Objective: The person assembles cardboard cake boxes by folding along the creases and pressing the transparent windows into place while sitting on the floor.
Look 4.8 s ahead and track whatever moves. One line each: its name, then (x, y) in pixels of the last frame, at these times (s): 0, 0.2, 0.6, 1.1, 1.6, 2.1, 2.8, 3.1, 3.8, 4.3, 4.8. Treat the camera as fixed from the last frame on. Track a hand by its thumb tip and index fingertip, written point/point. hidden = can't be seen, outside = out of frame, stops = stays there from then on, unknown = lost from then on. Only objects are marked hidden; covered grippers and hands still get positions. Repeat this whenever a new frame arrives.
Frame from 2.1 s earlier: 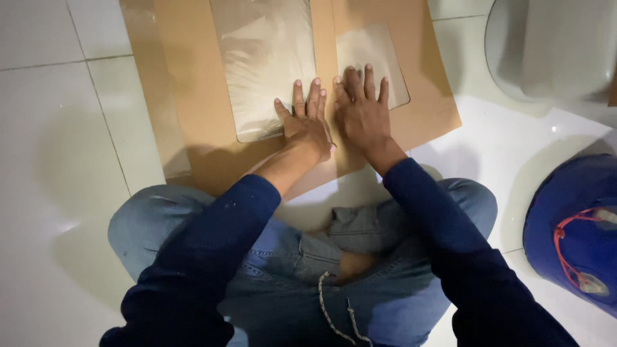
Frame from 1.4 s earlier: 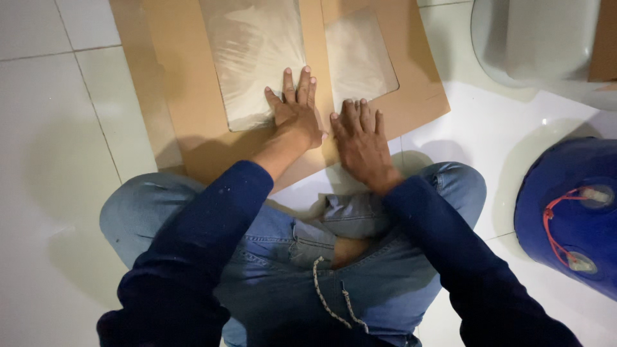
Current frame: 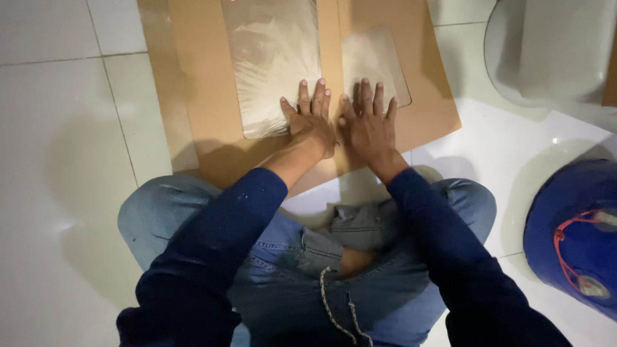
brown cardboard cake box blank with clear window: (249, 72) (248, 73) (250, 70) (249, 71) (249, 72) (251, 66) (262, 71) (267, 75) (289, 63) (302, 55) (293, 81)
left hand: (335, 145)/(325, 94) (334, 145)/(327, 92) (334, 147)/(328, 91) (338, 149)/(328, 92) (338, 147)/(328, 93) (338, 144)/(330, 90) (301, 74)/(292, 61) (231, 65)/(198, 52) (249, 13)/(245, 35) (262, 3)/outside outside
right hand: (340, 120)/(343, 99) (339, 99)/(341, 76) (333, 58)/(337, 35) (329, 11)/outside outside outside (353, 112)/(355, 108) (341, 107)/(356, 82) (368, 87)/(369, 62) (382, 75)/(387, 51) (337, 103)/(327, 89)

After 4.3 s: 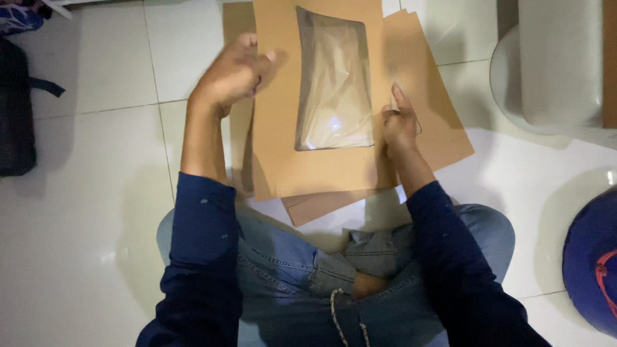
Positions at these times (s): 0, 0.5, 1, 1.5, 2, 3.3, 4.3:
brown cardboard cake box blank with clear window: (313, 94) (304, 116) (309, 123) (299, 127) (264, 126) (228, 125) (223, 125)
left hand: (275, 57)/(273, 54) (316, 42)/(308, 8) (386, 145)/(402, 122) (323, 146)/(311, 99) (295, 147)/(267, 95) (352, 144)/(347, 111) (344, 134)/(339, 99)
right hand: (389, 109)/(393, 88) (349, 135)/(340, 123) (447, 93)/(441, 95) (418, 120)/(446, 113) (398, 131)/(407, 120) (355, 129)/(371, 103) (368, 95)/(371, 80)

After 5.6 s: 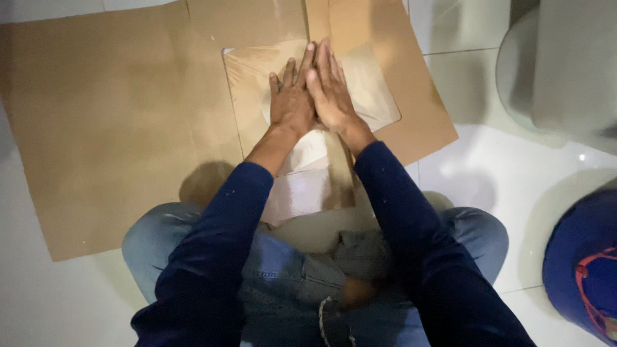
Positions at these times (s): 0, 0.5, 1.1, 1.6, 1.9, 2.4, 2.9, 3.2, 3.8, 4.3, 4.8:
left hand: (323, 111)/(319, 53) (314, 121)/(317, 71) (342, 122)/(333, 79) (337, 175)/(341, 96) (338, 175)/(338, 94) (338, 174)/(334, 90) stops
right hand: (310, 72)/(322, 42) (311, 164)/(332, 126) (335, 208)/(350, 173) (353, 182)/(347, 181) (354, 167)/(349, 167) (352, 131)/(347, 131) (342, 97)/(343, 101) (342, 81)/(341, 83) (337, 53)/(336, 54) (338, 27)/(334, 30) (336, 40)/(332, 26)

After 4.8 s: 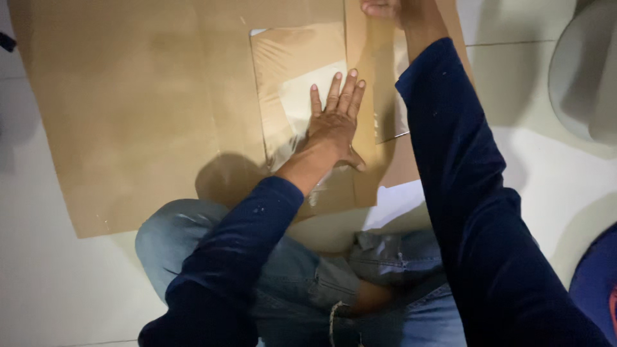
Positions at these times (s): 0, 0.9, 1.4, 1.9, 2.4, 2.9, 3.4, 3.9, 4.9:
brown cardboard cake box blank with clear window: (206, 100) (207, 103) (203, 101) (205, 99) (206, 101) (207, 102) (208, 108) (222, 106) (303, 100)
left hand: (361, 172)/(359, 83) (359, 172)/(361, 83) (361, 171)/(363, 81) (362, 171)/(361, 86) (363, 172)/(365, 82) (365, 168)/(365, 81) (364, 168)/(365, 83) (387, 141)/(391, 71) (164, 120)/(134, 114)
right hand: (366, 22)/(363, 5) (378, 38)/(379, 41) (372, 64)/(375, 50) (357, 66)/(373, 24) (368, 23)/outside (379, 108)/(375, 83) (367, 191)/(375, 163) (393, 175)/(396, 165) (538, 134)/(530, 138)

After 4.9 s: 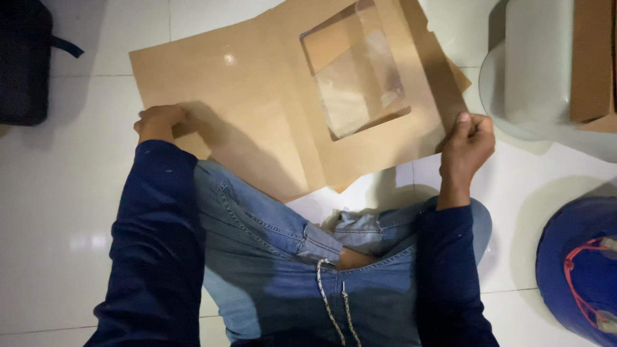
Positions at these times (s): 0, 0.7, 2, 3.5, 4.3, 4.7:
brown cardboard cake box blank with clear window: (294, 96) (337, 85) (332, 65) (329, 84) stops
left hand: (181, 117)/(156, 114) (208, 76)/(203, 83) (211, 114)/(218, 122) (314, 161)/(312, 143) (317, 129)/(312, 134) (318, 122)/(315, 127)
right hand: (467, 116)/(462, 120) (511, 113)/(517, 110) (527, 114)/(524, 128) (349, 155)/(347, 144) (345, 130)/(350, 131) (367, 139)/(368, 137)

